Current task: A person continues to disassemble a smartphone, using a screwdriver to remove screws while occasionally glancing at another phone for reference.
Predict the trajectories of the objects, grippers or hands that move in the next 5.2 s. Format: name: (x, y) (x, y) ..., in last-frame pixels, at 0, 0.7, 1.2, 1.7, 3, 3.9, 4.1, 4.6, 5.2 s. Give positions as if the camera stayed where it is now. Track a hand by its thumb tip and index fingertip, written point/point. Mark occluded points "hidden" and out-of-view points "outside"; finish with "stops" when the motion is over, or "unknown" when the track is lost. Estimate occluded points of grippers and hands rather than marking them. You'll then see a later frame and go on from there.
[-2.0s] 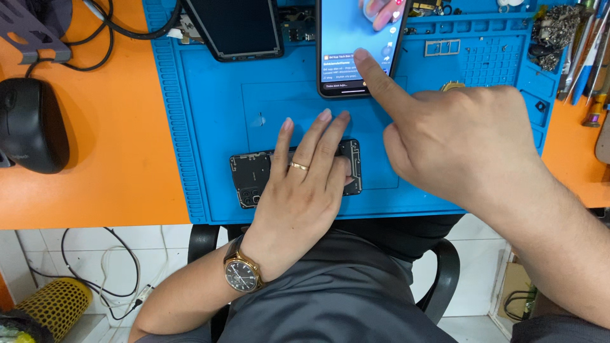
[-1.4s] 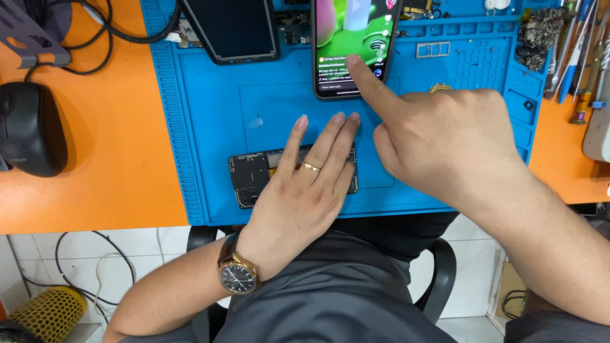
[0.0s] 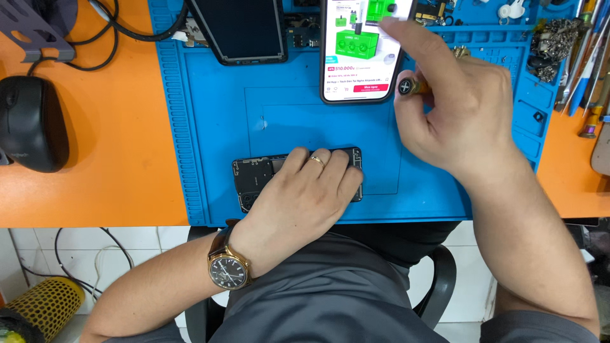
yellow precision screwdriver: (416, 87) (390, 111) (410, 117) (408, 97) (409, 97) (405, 100) (405, 99) (485, 139) (406, 208)
left hand: (350, 174)/(345, 177) (342, 172)/(341, 175) (342, 171)/(340, 179) (341, 169)/(340, 178) (336, 169)/(346, 176) (351, 177)/(347, 175) (345, 172)/(342, 177) (349, 180)/(343, 174) (356, 208)/(345, 165)
right hand: (407, 79)/(399, 31) (403, 91)/(362, 49) (407, 93)/(392, 70) (415, 82)/(396, 35) (411, 86)/(392, 37) (403, 89)/(382, 49) (400, 88)/(382, 47) (462, 112)/(423, 89) (406, 218)/(398, 194)

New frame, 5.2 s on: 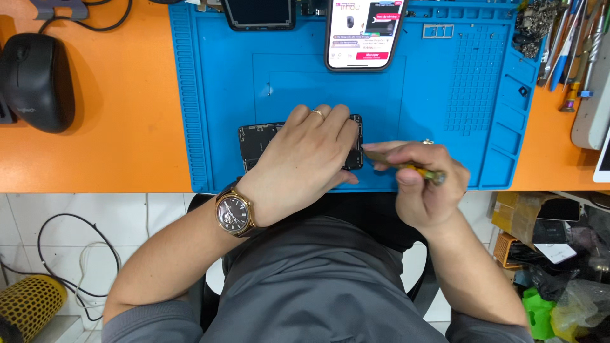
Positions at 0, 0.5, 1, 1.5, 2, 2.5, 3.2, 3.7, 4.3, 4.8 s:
yellow precision screwdriver: (405, 167) (390, 168) (383, 174) hidden hidden hidden (418, 102) (408, 55) (409, 60) (407, 65)
left hand: (355, 180)/(346, 136) (356, 178)/(344, 138) (356, 178)/(345, 139) (359, 165)/(344, 139) (354, 180)/(341, 136) (350, 150)/(340, 143) (340, 135)/(344, 138) (285, 98)/(286, 103) (252, 83)/(248, 85) (272, 94)/(250, 80)
right hand: (405, 173)/(397, 157) (386, 176)/(379, 159) (371, 182)/(373, 167) (334, 175)/(369, 168) (358, 169)/(358, 160) (358, 174)/(345, 171) (400, 116)/(426, 106) (409, 53)/outside (405, 58)/outside (400, 62)/(397, 5)

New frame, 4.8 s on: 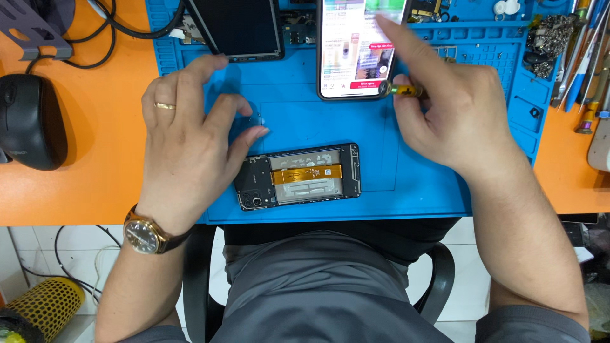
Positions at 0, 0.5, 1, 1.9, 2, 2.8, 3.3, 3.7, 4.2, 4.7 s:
yellow precision screwdriver: (405, 91) (405, 89) (424, 90) (373, 71) (368, 46) (426, 54) (430, 79) (406, 92) (395, 98) (403, 103)
left hand: (263, 122)/(239, 110) (263, 118)/(246, 112) (261, 116)/(245, 111) (259, 118)/(243, 109) (257, 118)/(242, 109) (257, 119)/(244, 109) (258, 114)/(246, 108) (258, 115)/(250, 108) (256, 113)/(249, 115) (253, 112)/(247, 112)
right hand: (398, 85)/(392, 30) (393, 85)/(396, 24) (424, 74)/(411, 36) (379, 59)/outside (374, 35)/outside (421, 34)/outside (441, 62)/(404, 34) (419, 78)/(378, 43) (413, 87)/(365, 52) (419, 87)/(373, 53)

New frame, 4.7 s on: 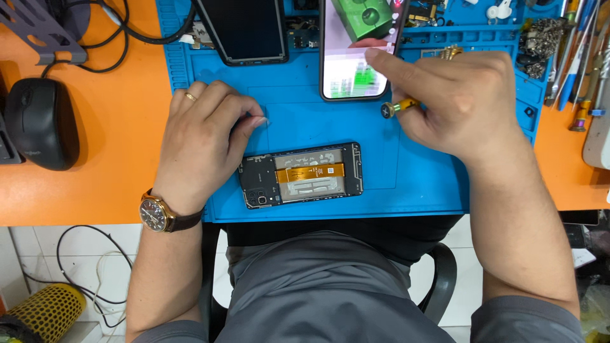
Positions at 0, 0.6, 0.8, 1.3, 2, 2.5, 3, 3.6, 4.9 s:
yellow precision screwdriver: (405, 105) (417, 88) (408, 88) (402, 94) (422, 96) (421, 88) (422, 88) (411, 96) (412, 97)
left hand: (262, 114)/(256, 114) (256, 111)/(248, 115) (256, 110)/(248, 114) (258, 110)/(250, 114) (255, 107)/(256, 103) (253, 108)/(254, 97) stops
right hand: (420, 89)/(376, 58) (424, 68)/(400, 31) (412, 73)/(387, 36) (389, 85)/(384, 41) (423, 74)/(397, 52) (414, 71)/(401, 44) (423, 70)/(402, 43) (407, 77)/(390, 48) (411, 74)/(391, 48)

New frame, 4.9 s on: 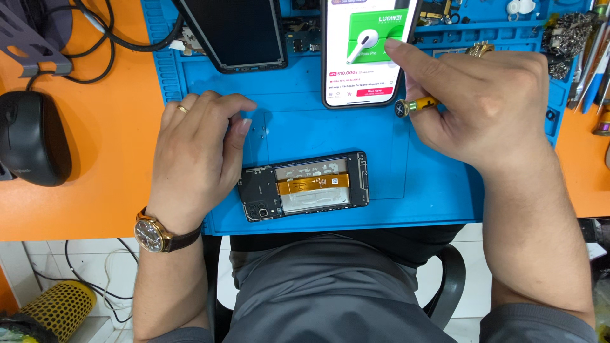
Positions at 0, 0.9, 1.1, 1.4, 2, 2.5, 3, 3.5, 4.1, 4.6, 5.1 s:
yellow precision screwdriver: (421, 104) (406, 119) (416, 117) (416, 119) (413, 116) (414, 117) (416, 117) (417, 117) (418, 115) (403, 121) (430, 111)
left hand: (245, 119)/(249, 107) (247, 120)/(251, 108) (247, 120)/(251, 110) (248, 120)/(251, 110) (253, 123)/(253, 109) (256, 123)/(253, 109) (257, 124)/(255, 110) (260, 125)/(255, 111) (254, 123)/(254, 112) (253, 125)/(255, 110) (193, 175)/(237, 128)
right hand: (421, 79)/(398, 51) (419, 100)/(372, 65) (430, 92)/(386, 65) (430, 92)/(389, 69) (427, 95)/(385, 66) (425, 94)/(387, 67) (429, 95)/(390, 68) (431, 95)/(391, 71) (434, 92)/(390, 65) (418, 102)/(371, 68) (438, 86)/(403, 58)

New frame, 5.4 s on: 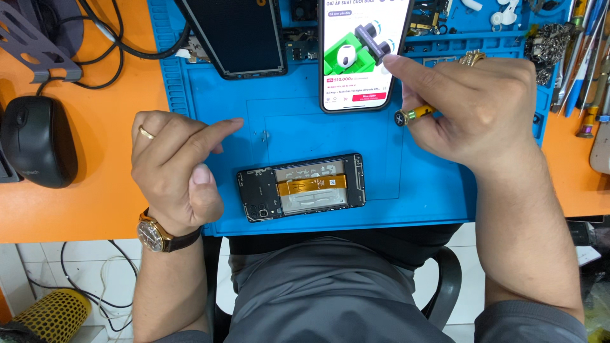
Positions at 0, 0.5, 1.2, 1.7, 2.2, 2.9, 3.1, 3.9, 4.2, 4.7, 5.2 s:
yellow precision screwdriver: (419, 112) (414, 112) (414, 115) (413, 118) (414, 120) (414, 118) (414, 116) (406, 113) (402, 126) (411, 120) (417, 105)
left hand: (198, 166)/(239, 129) (203, 168)/(234, 127) (222, 142)/(238, 128) (222, 139)/(238, 127) (225, 137)/(239, 126) (225, 137)/(240, 127) (226, 136)/(241, 128) stops
right hand: (424, 89)/(393, 64) (419, 93)/(391, 67) (420, 92)/(389, 69) (415, 98)/(389, 77) (415, 99)/(389, 79) (419, 97)/(389, 76) (427, 94)/(387, 68) (408, 91)/(382, 66) (412, 102)/(373, 76) (427, 99)/(385, 76) (409, 84)/(400, 55)

